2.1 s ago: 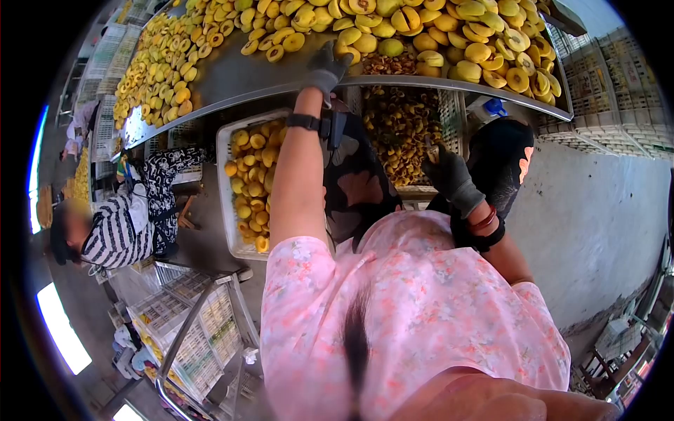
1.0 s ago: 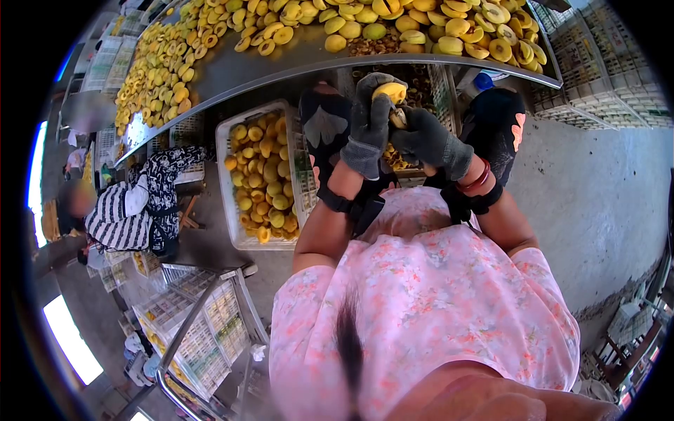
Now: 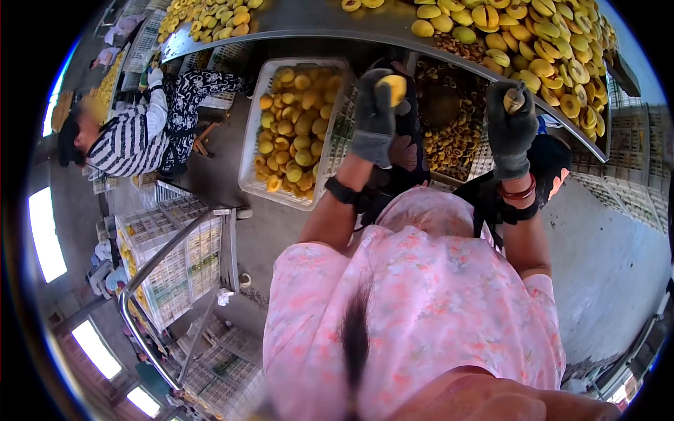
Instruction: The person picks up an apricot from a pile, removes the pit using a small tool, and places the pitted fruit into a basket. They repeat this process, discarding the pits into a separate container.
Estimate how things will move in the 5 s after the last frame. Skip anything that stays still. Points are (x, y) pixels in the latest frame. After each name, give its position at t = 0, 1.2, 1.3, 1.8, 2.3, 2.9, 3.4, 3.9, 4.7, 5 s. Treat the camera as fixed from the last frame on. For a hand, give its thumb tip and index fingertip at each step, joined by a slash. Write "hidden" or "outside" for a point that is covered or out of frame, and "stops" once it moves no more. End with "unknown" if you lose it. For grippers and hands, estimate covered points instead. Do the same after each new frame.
small pitting tool: (513, 100) (490, 110) (485, 102) (476, 108) (479, 123) (455, 125) (460, 118) (456, 137) (462, 134) (467, 134)
yellow apricot half: (422, 28) (425, 21) (438, 34) (477, 86) (480, 99) (447, 83) (460, 95) (467, 107) hidden hidden
left hand: (390, 85)/(388, 75) (420, 14)/(421, 17) (418, 23)/(438, 27) (473, 83)/(479, 73) (481, 98)/(484, 85) (426, 66)/(450, 71) (456, 92)/(464, 86) (459, 95)/(468, 91) (276, 122)/(263, 124) (409, 26)/(404, 18)
right hand: (491, 90)/(500, 84) (480, 113)/(489, 107) (473, 108)/(482, 101) (463, 117)/(472, 101) (466, 138)/(466, 134) (445, 140)/(444, 131) (447, 132)/(447, 122) (449, 153)/(442, 151) (456, 140)/(462, 128) (461, 143)/(469, 137)

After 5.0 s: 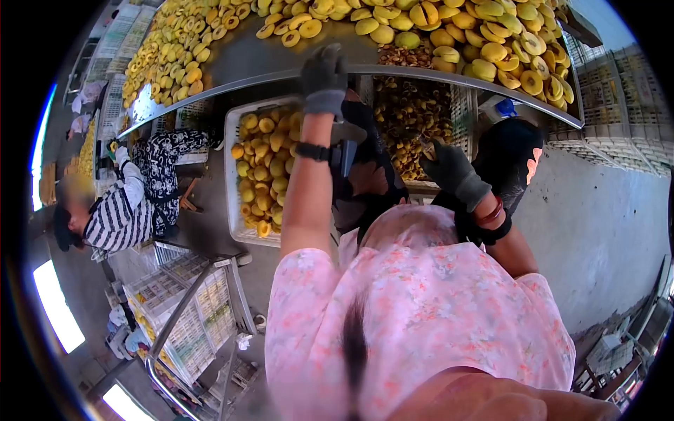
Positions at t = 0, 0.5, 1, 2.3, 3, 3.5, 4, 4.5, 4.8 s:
small pitting tool: (428, 148) (439, 148) (435, 129) (428, 99) (436, 115) (428, 115) (424, 114) (423, 121) (420, 132)
yellow apricot half: (382, 34) (377, 38) (380, 45) (414, 78) (423, 95) (416, 93) (419, 94) (421, 98) (420, 112)
left hand: (345, 54)/(339, 46) (376, 47)/(371, 26) (363, 53)/(379, 51) (418, 89)/(407, 64) (427, 108)/(416, 76) (419, 103)/(408, 76) (416, 99)/(416, 81) (413, 103)/(421, 84) (396, 92)/(424, 97)
right hand: (423, 160)/(430, 151) (432, 158)/(439, 150) (432, 141)/(433, 127) (418, 112)/(420, 98) (423, 121)/(422, 115) (417, 127)/(421, 112) (418, 129)/(434, 112) (413, 134)/(419, 118) (411, 152)/(407, 144)

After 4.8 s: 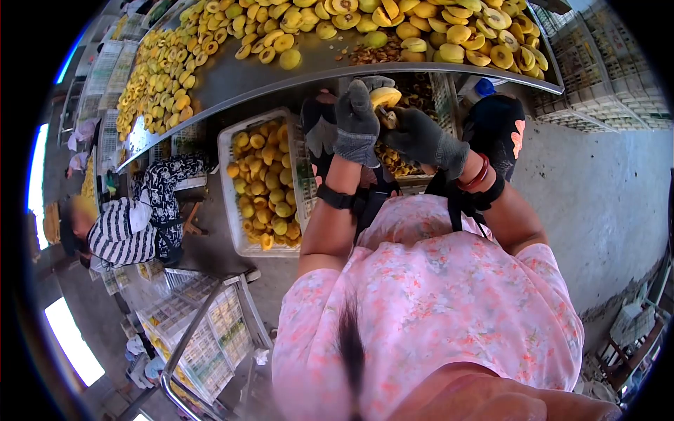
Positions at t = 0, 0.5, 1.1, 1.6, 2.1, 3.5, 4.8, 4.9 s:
small pitting tool: (389, 118) (384, 128) (397, 135) (392, 136) (398, 130) (409, 116) (398, 138) (398, 136)
greenish-yellow apricot half: (290, 59) (290, 59) (290, 59) (290, 59) (299, 50) (391, 95) (398, 112) (398, 111)
left hand: (355, 83)/(387, 84) (321, 73)/(363, 74) (237, 200)/(245, 202) (241, 124)/(228, 124) (307, 52)/(287, 50) (392, 116)/(385, 81) (379, 104)/(403, 99) (380, 102)/(403, 98)
right hand: (383, 138)/(379, 132) (380, 149)/(377, 148) (394, 149)/(401, 152) (390, 148)/(392, 141) (393, 145)/(399, 137) (397, 129)/(391, 118) (391, 156)/(391, 154) (391, 155)/(390, 153)

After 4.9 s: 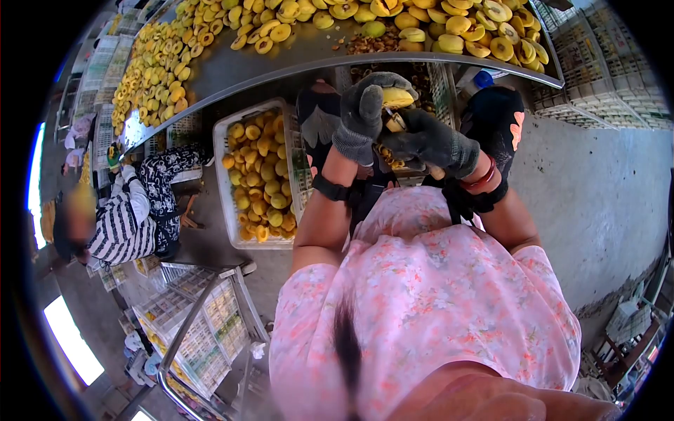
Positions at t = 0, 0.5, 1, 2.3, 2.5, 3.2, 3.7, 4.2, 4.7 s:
small pitting tool: (395, 123) (418, 100) (402, 108) (396, 119) (398, 115) (393, 109) (394, 116) (403, 120) (411, 107)
greenish-yellow apricot half: (395, 98) (336, 83) (265, 147) hidden hidden hidden hidden hidden hidden
yellow apricot half: hidden hidden hidden (325, 20) (325, 20) (325, 20) (325, 20) (325, 20) (367, 31)
left hand: (377, 88)/(401, 85) (299, 63)/(343, 69) (251, 145)/(255, 136) (311, 130)/(309, 130) (316, 133)/(314, 133) (251, 39)/(231, 34) (288, 20)/(267, 21) (332, 25)/(317, 10) (362, 32)/(346, 22)
right hand: (388, 143)/(387, 141) (405, 115)/(415, 101) (394, 119)/(402, 113) (389, 124)/(396, 116) (390, 124)/(396, 113) (386, 118)/(393, 109) (392, 124)/(391, 114) (399, 127)/(397, 117) (404, 118)/(411, 106)

